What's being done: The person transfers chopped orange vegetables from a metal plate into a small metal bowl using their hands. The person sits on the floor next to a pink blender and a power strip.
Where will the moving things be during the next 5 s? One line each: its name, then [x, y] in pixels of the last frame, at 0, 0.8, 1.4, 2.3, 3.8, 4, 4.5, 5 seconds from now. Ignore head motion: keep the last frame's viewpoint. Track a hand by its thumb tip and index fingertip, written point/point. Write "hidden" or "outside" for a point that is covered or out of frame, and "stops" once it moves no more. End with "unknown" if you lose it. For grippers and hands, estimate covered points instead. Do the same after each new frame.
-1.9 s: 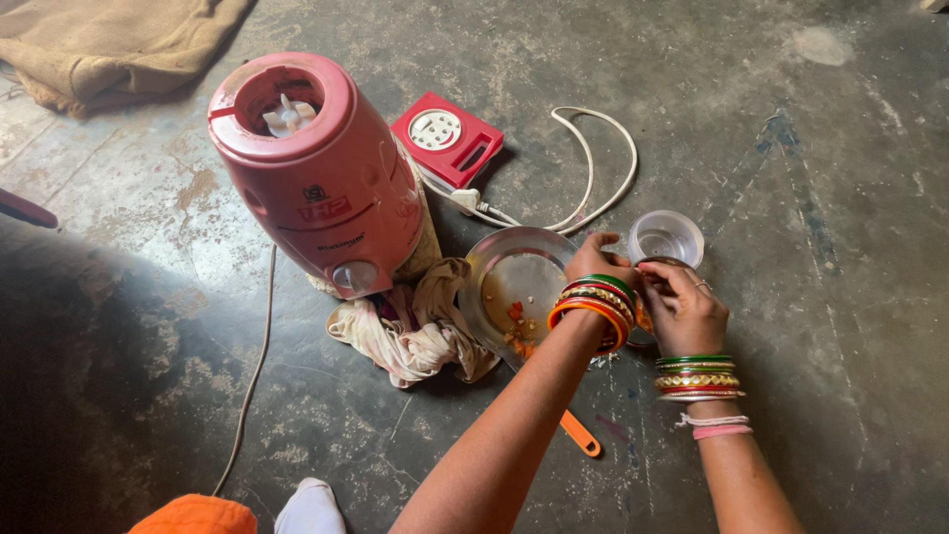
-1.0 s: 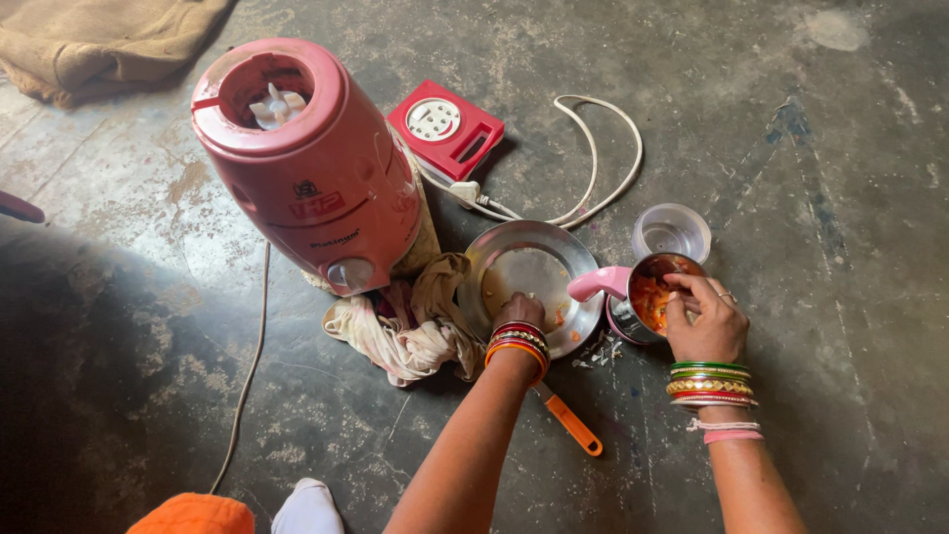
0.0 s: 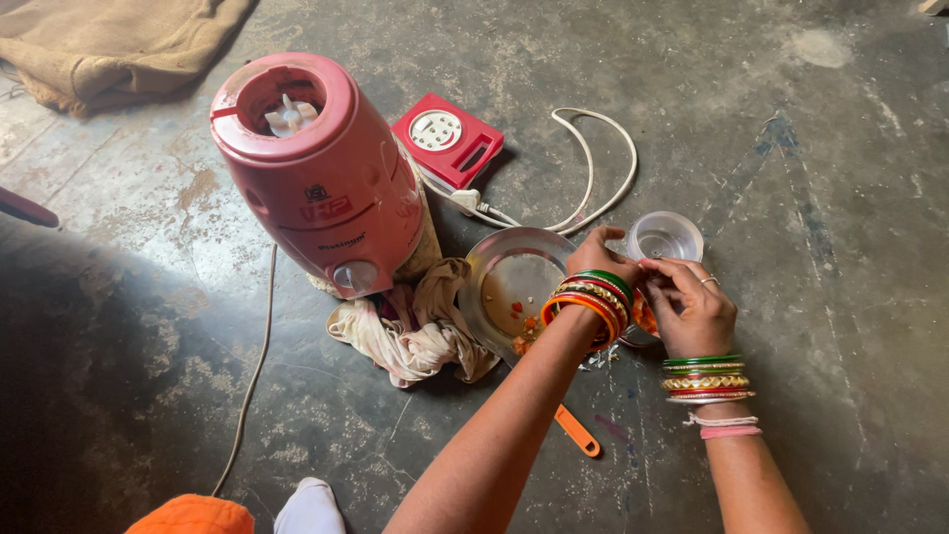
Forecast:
chopped orange vegetable pieces: [523, 331] [523, 331] [559, 309] [532, 340] [557, 313] [553, 316] [540, 325] [558, 319]
left hand: [641, 265]/[617, 236] [531, 288]/[530, 270] [555, 319]/[546, 309] [648, 266]/[639, 263] [556, 315]/[549, 283] [597, 280]/[580, 237] [642, 281]/[638, 233] [550, 327]/[550, 320]
right hand: [650, 281]/[647, 258] [677, 297]/[663, 286] [676, 294]/[660, 284] [647, 285]/[662, 249] [658, 295]/[654, 282] [654, 292]/[653, 274] [656, 292]/[653, 268] [655, 303]/[648, 290]

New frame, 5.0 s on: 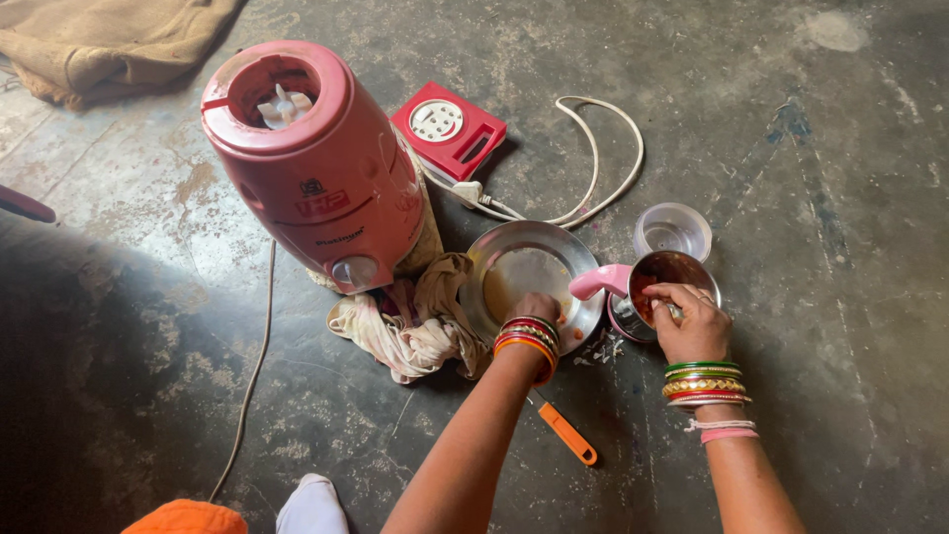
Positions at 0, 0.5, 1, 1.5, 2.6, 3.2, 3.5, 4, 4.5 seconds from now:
chopped orange vegetable pieces: [559, 317] [559, 316] [531, 321] [531, 321] [531, 321] [531, 321] [531, 321] hidden hidden
left hand: [551, 325]/[551, 318] [547, 326]/[548, 317] [640, 271]/[626, 263] [587, 279]/[582, 273] [569, 335]/[563, 317] [655, 259]/[649, 250] [646, 267]/[641, 254] [576, 342]/[555, 326] [550, 332]/[552, 322]
right hand: [657, 301]/[651, 289] [655, 298]/[649, 287] [650, 290]/[658, 256] [668, 294]/[659, 277] [659, 295]/[652, 282] [657, 290]/[670, 263] [672, 295]/[665, 275] [661, 294]/[654, 283] [660, 294]/[653, 283]

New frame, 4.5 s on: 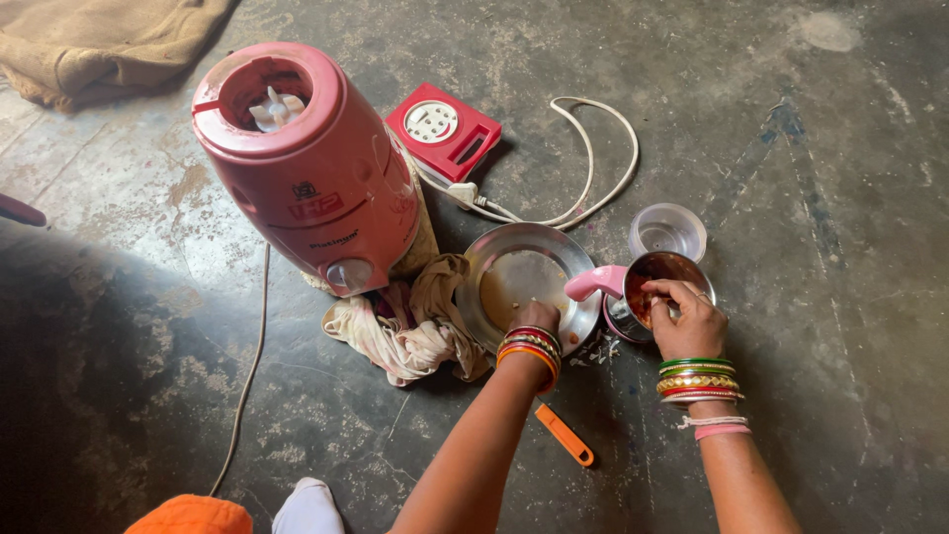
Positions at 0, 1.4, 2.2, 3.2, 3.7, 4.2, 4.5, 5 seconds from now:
chopped orange vegetable pieces: hidden [529, 321] [530, 324] [547, 316] [667, 295] [656, 286] [653, 298] [653, 298]
left hand: [548, 332]/[549, 323] [571, 322]/[570, 330] [665, 284]/[654, 277] [544, 330]/[535, 313] [564, 269]/[565, 241] [622, 286]/[613, 248] [515, 307]/[513, 297] [545, 331]/[534, 319]
right hand: [657, 294]/[650, 283] [653, 295]/[649, 282] [661, 284]/[660, 264] [652, 297]/[647, 284] [647, 292]/[655, 270] [660, 288]/[662, 270] [656, 297]/[652, 282] [656, 295]/[650, 282]

